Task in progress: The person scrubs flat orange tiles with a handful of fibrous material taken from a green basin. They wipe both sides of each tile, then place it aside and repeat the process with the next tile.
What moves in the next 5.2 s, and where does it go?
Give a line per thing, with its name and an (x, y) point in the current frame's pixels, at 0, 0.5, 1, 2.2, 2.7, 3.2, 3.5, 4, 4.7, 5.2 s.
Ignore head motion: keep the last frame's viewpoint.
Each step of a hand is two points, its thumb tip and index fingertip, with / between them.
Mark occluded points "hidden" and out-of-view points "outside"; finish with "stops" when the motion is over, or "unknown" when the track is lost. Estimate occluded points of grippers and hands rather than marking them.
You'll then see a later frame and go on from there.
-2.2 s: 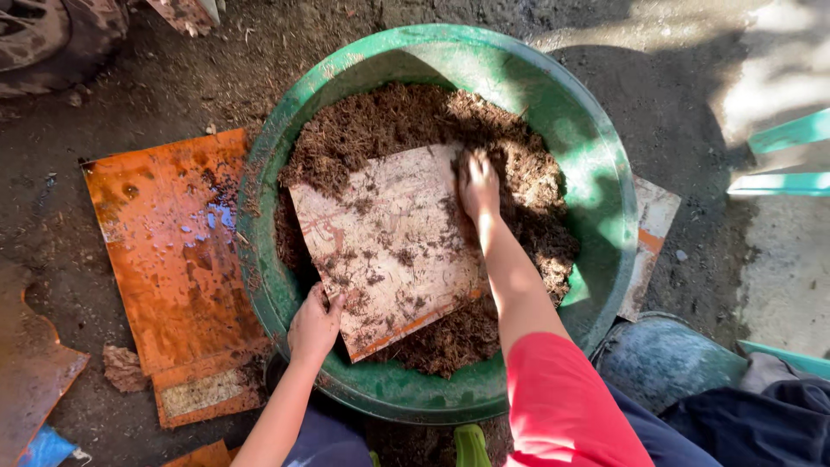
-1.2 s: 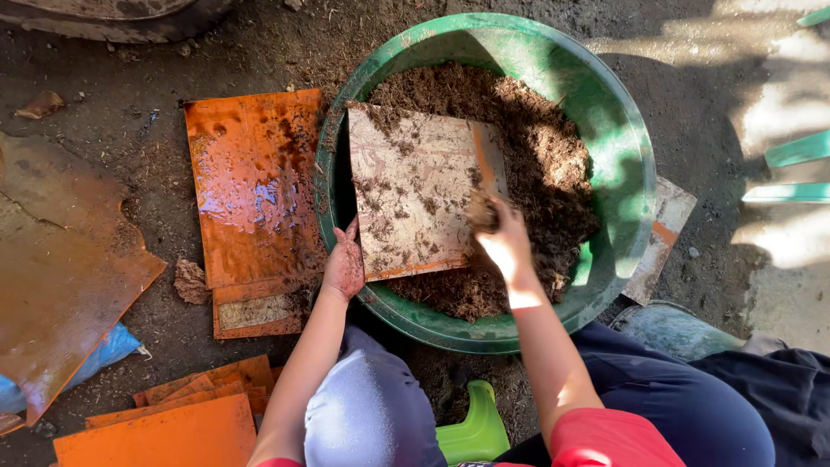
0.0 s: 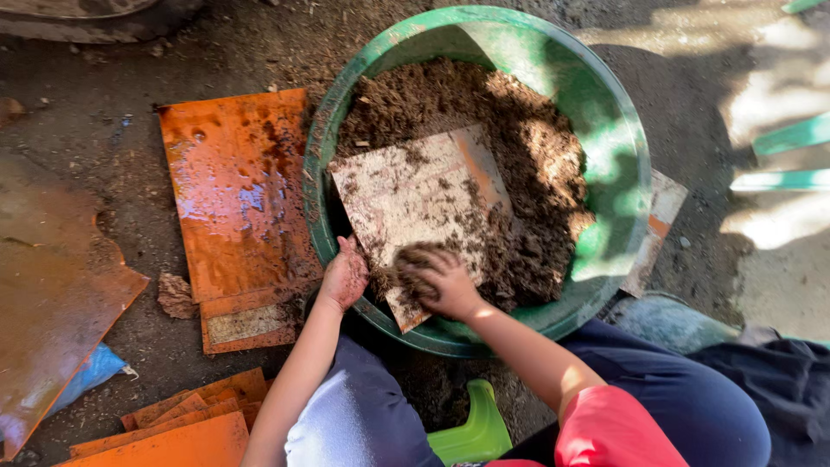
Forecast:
flat orange tile with a whitish back: (421, 218) (418, 202) (414, 210) (399, 205) (409, 205) (402, 211) (403, 207) (404, 199) (413, 194) (415, 200)
handful of brown fibrous material: (418, 267) (387, 249) (503, 215) (473, 242) (358, 168) (486, 160) (494, 219) (519, 267) (449, 244) (354, 163)
left hand: (340, 236)/(358, 235) (355, 244)/(358, 227) (358, 248)/(351, 229) (342, 228)/(321, 210) (344, 233)/(329, 212) (346, 243)/(329, 217) (348, 237)/(331, 212) (349, 227)/(331, 202) (351, 228)/(327, 202) (349, 239)/(327, 212)
right hand: (417, 285)/(408, 258) (387, 277)/(392, 237) (483, 219)/(502, 202) (456, 242)/(477, 226) (347, 184)/(338, 161) (480, 158)/(482, 142) (485, 221)/(490, 205) (493, 286)/(525, 249) (432, 273)/(440, 228) (328, 184)/(327, 151)

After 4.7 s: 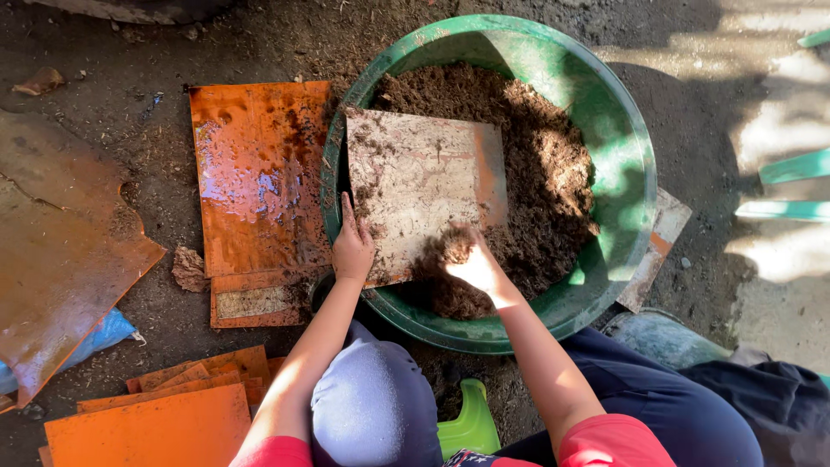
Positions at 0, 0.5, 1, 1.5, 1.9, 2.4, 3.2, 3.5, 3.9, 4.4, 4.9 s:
flat orange tile with a whitish back: (425, 192) (426, 198) (422, 207) (418, 198) (413, 198) (449, 140) (424, 151) (376, 173) (408, 182) (392, 172) (396, 166)
handful of brown fibrous material: (455, 244) (371, 157) (492, 166) (422, 244) (508, 241) hidden hidden hidden hidden hidden hidden
left hand: (362, 220)/(341, 193) (360, 230)/(340, 203) (369, 233)/(342, 205) (358, 229)/(328, 202) (353, 218)/(326, 197) (400, 112)/(384, 94) (363, 144)/(381, 145) (275, 204)/(302, 196) (395, 133)/(364, 111) (362, 227)/(364, 240) (370, 218)/(347, 217)
right hand: (437, 271)/(448, 228) (344, 175)/(346, 143) (476, 167)/(500, 159) (402, 254)/(418, 220) (498, 243)/(517, 218) (485, 253)/(491, 224) (475, 258)/(481, 220) (480, 259)/(487, 221) (481, 260)/(490, 223) (477, 253)/(492, 217) (446, 255)/(483, 215)

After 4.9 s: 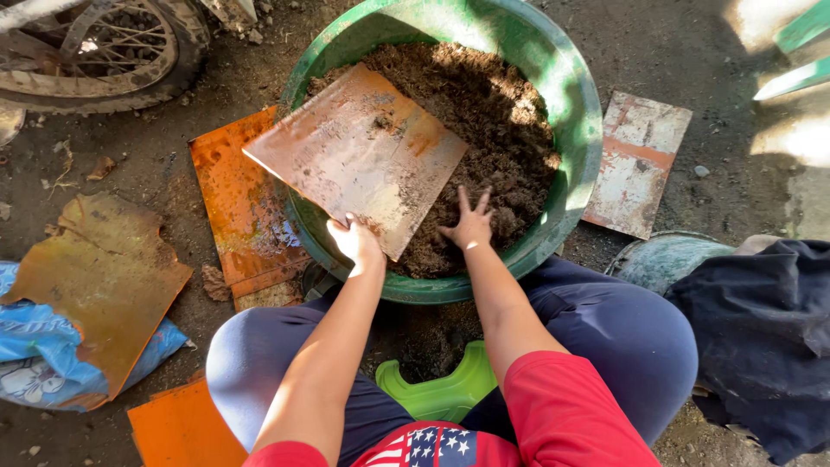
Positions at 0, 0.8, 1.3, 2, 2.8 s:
flat orange tile with a whitish back: (359, 158) (351, 186) (377, 175) (378, 187) (381, 186)
handful of brown fibrous material: hidden hidden (478, 182) (439, 203) (381, 192)
left hand: (347, 210)/(330, 215) (277, 209)/(274, 206) (313, 204)/(316, 206) (321, 231)/(317, 228) (324, 230)/(320, 228)
right hand: (435, 229)/(463, 183) (456, 233)/(471, 187) (464, 195)/(478, 167) (420, 224)/(424, 197) (376, 206)/(370, 178)

